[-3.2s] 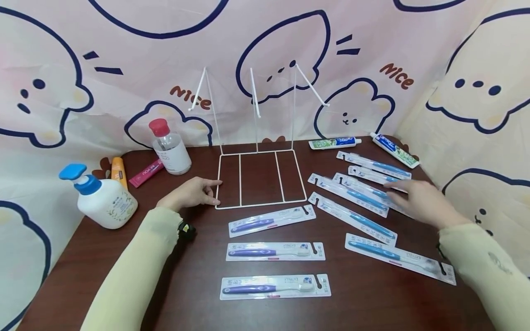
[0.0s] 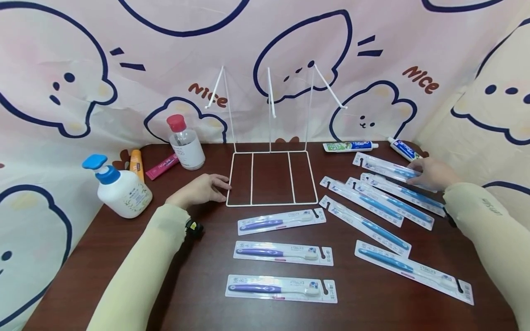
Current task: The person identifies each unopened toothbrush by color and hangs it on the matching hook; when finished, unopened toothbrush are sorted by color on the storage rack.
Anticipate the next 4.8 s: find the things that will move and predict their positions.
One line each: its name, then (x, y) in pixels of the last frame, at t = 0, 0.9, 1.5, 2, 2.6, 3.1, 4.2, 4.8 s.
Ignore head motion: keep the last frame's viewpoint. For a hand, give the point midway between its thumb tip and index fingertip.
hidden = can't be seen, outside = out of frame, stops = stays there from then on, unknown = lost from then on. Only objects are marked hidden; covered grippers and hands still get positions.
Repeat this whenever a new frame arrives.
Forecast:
packaged blue toothbrush: (392, 170) (394, 145) (354, 153) (346, 148) (330, 128) (324, 116) (317, 107) (314, 104)
right hand: (399, 177) (391, 156) (350, 164) (340, 156) (323, 137) (315, 125) (312, 120) (358, 142)

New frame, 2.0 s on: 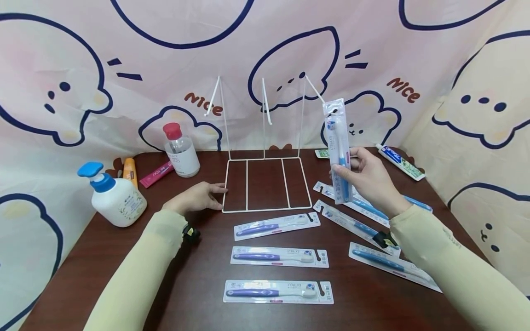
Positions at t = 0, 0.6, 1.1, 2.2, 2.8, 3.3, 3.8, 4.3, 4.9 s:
packaged blue toothbrush: (339, 151) (323, 133) (316, 123) (310, 115) stops
packaged blue toothbrush: (412, 201) (412, 201) (412, 201) (412, 201) (412, 201) (412, 201) (412, 201) (412, 201) (389, 191)
right hand: (332, 160) (316, 143) (308, 132) (305, 127) (348, 147) (395, 166) (402, 169) (395, 189) (384, 195)

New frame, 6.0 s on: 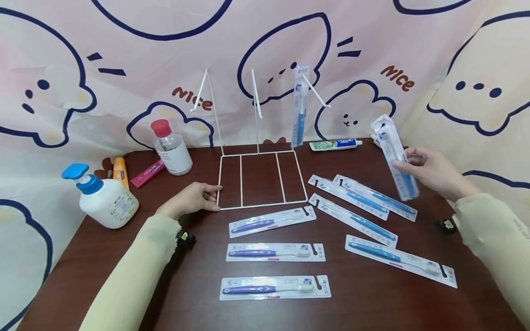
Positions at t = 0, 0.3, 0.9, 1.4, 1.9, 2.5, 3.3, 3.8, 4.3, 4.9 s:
packaged blue toothbrush: (396, 158) (381, 150) (336, 149) (332, 146) (320, 140) (310, 123) (309, 120) stops
right hand: (392, 162) (374, 154) (331, 150) (326, 147) (314, 140) (303, 123) (302, 120) stops

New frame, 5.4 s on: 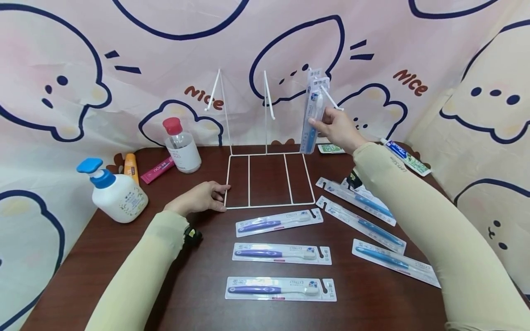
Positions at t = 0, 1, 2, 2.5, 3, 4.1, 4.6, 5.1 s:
packaged blue toothbrush: (369, 195) (384, 201) (389, 156) (356, 149) (344, 146) (323, 128) (321, 124) (319, 121)
right hand: (306, 114) (373, 196) (381, 160) (348, 151) (337, 147) (316, 128) (313, 123) (312, 123)

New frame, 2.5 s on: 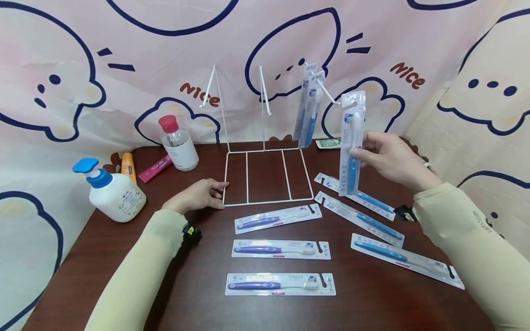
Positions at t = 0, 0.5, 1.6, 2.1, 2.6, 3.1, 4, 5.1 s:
packaged blue toothbrush: (352, 143) (340, 141) (319, 124) (317, 119) stops
right hand: (345, 147) (334, 142) (312, 124) (310, 119) (309, 119) (310, 120) (308, 120) (344, 177)

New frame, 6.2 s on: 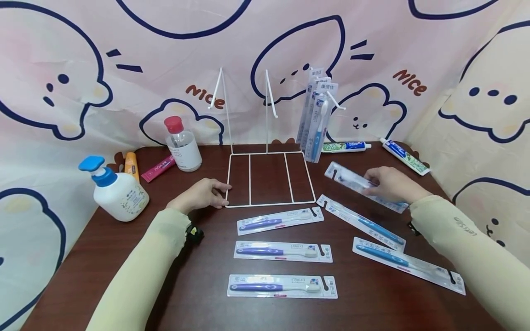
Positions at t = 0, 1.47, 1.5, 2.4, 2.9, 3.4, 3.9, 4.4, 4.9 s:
packaged blue toothbrush: (366, 188) (334, 136) (334, 135) (326, 125) (322, 122) stops
right hand: (358, 188) (326, 138) (326, 137) (315, 124) (328, 135) (348, 208) (347, 215) (348, 216) (351, 210)

